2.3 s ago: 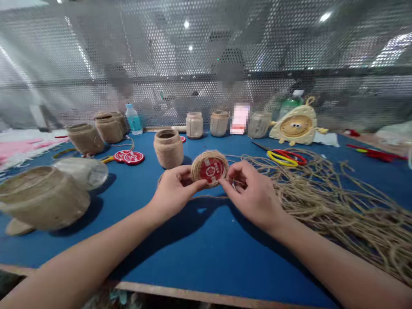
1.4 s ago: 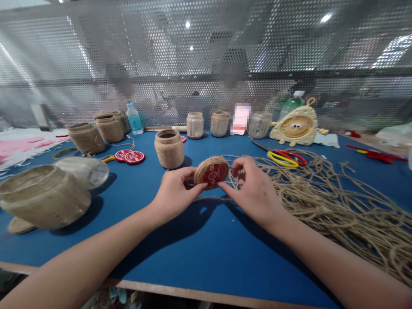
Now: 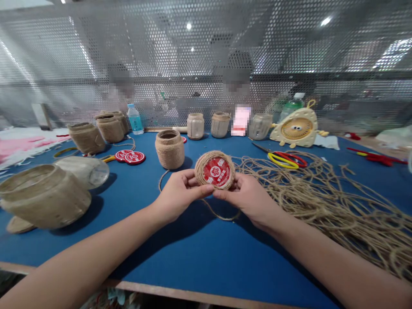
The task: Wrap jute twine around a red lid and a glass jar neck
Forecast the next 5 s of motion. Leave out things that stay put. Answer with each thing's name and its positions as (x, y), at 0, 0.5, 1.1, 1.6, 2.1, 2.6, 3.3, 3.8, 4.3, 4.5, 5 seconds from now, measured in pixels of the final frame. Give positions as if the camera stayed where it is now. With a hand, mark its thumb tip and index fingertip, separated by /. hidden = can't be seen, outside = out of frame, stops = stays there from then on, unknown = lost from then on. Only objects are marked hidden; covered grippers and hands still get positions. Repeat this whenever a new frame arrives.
red lid with twine-wrapped rim: (214, 171) (213, 169) (215, 173) (211, 171) (211, 171) (209, 173) (189, 150) (199, 161) (203, 164) (207, 170) (210, 173)
strand of jute twine: (220, 217) (216, 198) (218, 197) (217, 198) (215, 196) (218, 192) (235, 154) (230, 178) (219, 181) (221, 182) (220, 187)
left hand: (217, 188)/(214, 180) (217, 186)/(213, 177) (218, 187)/(216, 183) (213, 183)/(211, 178) (212, 180)/(210, 177) (210, 181)/(210, 179) (190, 157)/(190, 154) (202, 170)/(200, 165) (203, 172)/(202, 165) (206, 178)/(206, 172) (209, 182)/(209, 174)
right hand: (210, 193)/(212, 181) (222, 185)/(218, 185) (220, 187)/(214, 191) (224, 184)/(217, 188) (225, 189)/(212, 189) (222, 197)/(209, 192) (263, 136)/(256, 154) (250, 164)/(249, 141) (217, 180)/(221, 177) (219, 180)/(218, 183) (216, 184)/(217, 185)

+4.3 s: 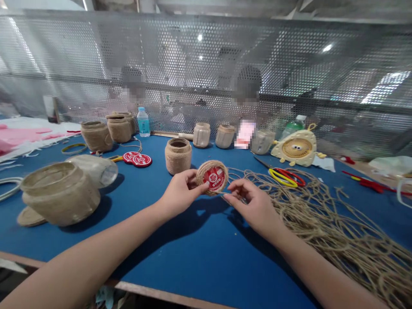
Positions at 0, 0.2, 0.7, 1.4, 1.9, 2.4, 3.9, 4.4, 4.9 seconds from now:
red lid with twine-wrapped rim: (213, 178) (216, 183) (219, 187) (220, 186) (219, 186) (220, 191) (223, 186) (212, 171) (209, 169)
strand of jute twine: (227, 195) (229, 196) (228, 200) (232, 203) (239, 192) (236, 199) (234, 203) (231, 200) (261, 204)
left hand: (213, 185)/(211, 178) (216, 191)/(214, 184) (219, 195)/(218, 187) (219, 196)/(218, 189) (218, 191)/(216, 180) (218, 193)/(217, 179) (224, 199)/(223, 188) (215, 184)/(211, 174) (211, 181)/(208, 171)
right hand: (224, 194)/(228, 191) (227, 194)/(225, 196) (224, 198)/(225, 198) (222, 199)/(226, 199) (226, 194)/(234, 178) (219, 197)/(219, 192) (218, 198)/(218, 189) (222, 197)/(226, 201) (261, 181)/(254, 195)

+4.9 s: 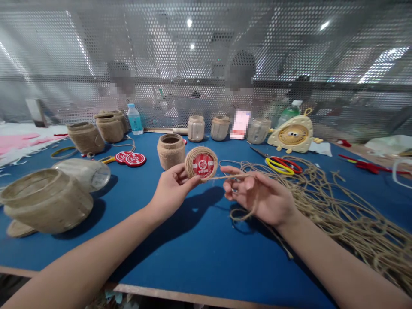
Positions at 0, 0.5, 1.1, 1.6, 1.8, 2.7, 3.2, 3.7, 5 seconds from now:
red lid with twine-wrapped rim: (202, 164) (213, 175) (214, 178) (215, 178) (215, 179) (213, 178) (211, 177) (215, 182) (213, 181)
strand of jute twine: (255, 197) (216, 199) (245, 218) (260, 216) (264, 216) (280, 233) (296, 239) (292, 240) (282, 233)
left hand: (204, 176)/(201, 167) (214, 189)/(212, 179) (216, 192)/(214, 182) (216, 191)/(213, 181) (218, 193)/(215, 183) (217, 193)/(216, 182) (215, 190)/(213, 183) (216, 195)/(216, 188) (213, 193)/(215, 184)
right hand: (254, 174)/(247, 188) (222, 190)/(221, 179) (224, 192)/(216, 192) (221, 191)/(221, 191) (220, 190)/(223, 192) (218, 193)/(230, 185) (225, 191)/(225, 191) (224, 194)/(222, 197) (227, 191)/(222, 193)

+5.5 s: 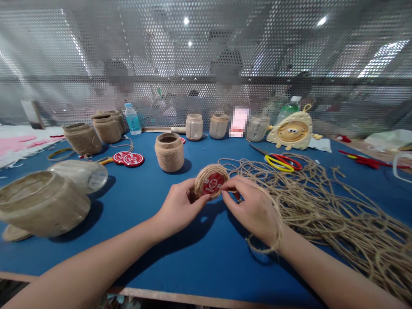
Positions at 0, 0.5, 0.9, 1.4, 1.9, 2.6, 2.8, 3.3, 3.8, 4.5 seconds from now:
red lid with twine-wrapped rim: (212, 182) (212, 183) (217, 182) (208, 175) (212, 181) (214, 184) (212, 182) (211, 182) (209, 182) (200, 175)
strand of jute twine: (279, 228) (269, 209) (268, 220) (273, 213) (280, 232) (264, 234) (264, 232) (269, 230) (256, 230) (248, 222)
left hand: (212, 196)/(214, 188) (209, 196)/(210, 183) (214, 196)/(215, 182) (209, 186)/(210, 179) (212, 191)/(213, 185) (217, 199)/(215, 188) (216, 196)/(214, 186) (214, 196)/(214, 186) (214, 195)/(212, 186) (205, 186)/(205, 180)
right hand: (226, 189)/(222, 191) (219, 191)/(223, 171) (213, 194)/(218, 178) (220, 188)/(228, 173) (218, 192)/(221, 189) (221, 200)/(213, 198) (222, 197)/(214, 196) (225, 194)/(218, 192) (219, 200)/(212, 199) (212, 201)/(205, 191)

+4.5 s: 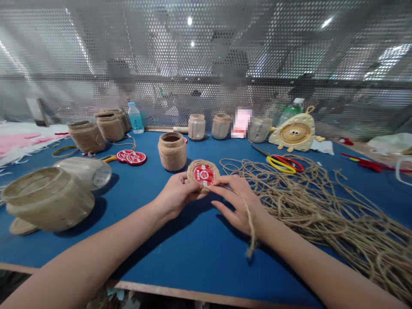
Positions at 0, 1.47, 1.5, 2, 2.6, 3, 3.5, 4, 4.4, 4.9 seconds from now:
red lid with twine-wrapped rim: (203, 174) (209, 183) (209, 183) (211, 186) (210, 186) (212, 182) (212, 187) (210, 187) (212, 184) (218, 180)
strand of jute twine: (250, 221) (233, 236) (231, 236) (230, 235) (229, 237) (228, 237) (233, 237) stops
left hand: (209, 185)/(208, 179) (209, 195)/(210, 179) (209, 195)/(210, 180) (214, 199)/(211, 181) (212, 186)/(209, 179) (215, 188)/(212, 180) (217, 195)/(215, 183) (214, 193)/(214, 183) (213, 186)/(216, 179) (219, 192)/(218, 187)
right hand: (215, 200)/(208, 190) (222, 192)/(219, 194) (222, 192)/(219, 194) (220, 195)/(217, 198) (217, 205)/(212, 203) (217, 204)/(210, 198) (221, 200)/(212, 199) (224, 203)/(211, 200) (219, 205)/(211, 199) (220, 203)/(212, 196)

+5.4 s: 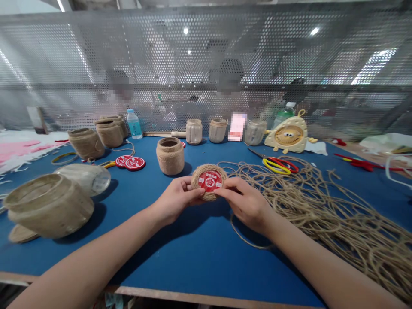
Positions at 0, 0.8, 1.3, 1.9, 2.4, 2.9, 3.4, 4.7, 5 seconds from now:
strand of jute twine: (241, 236) (238, 235) (249, 234) (250, 236) (249, 236) (220, 196) (218, 195) (224, 195) (224, 196)
left hand: (210, 190)/(211, 185) (212, 194)/(210, 182) (209, 194)/(208, 177) (208, 199)/(209, 180) (206, 194)/(206, 177) (212, 194)/(215, 182) (211, 193)/(212, 181) (210, 202)/(214, 183) (210, 202)/(214, 183)
right hand: (226, 196)/(213, 193) (219, 201)/(209, 202) (225, 194)/(212, 194) (224, 200)/(208, 202) (219, 205)/(205, 201) (220, 202)/(206, 196) (219, 202)/(206, 196) (216, 194)/(217, 196) (216, 195)/(217, 196)

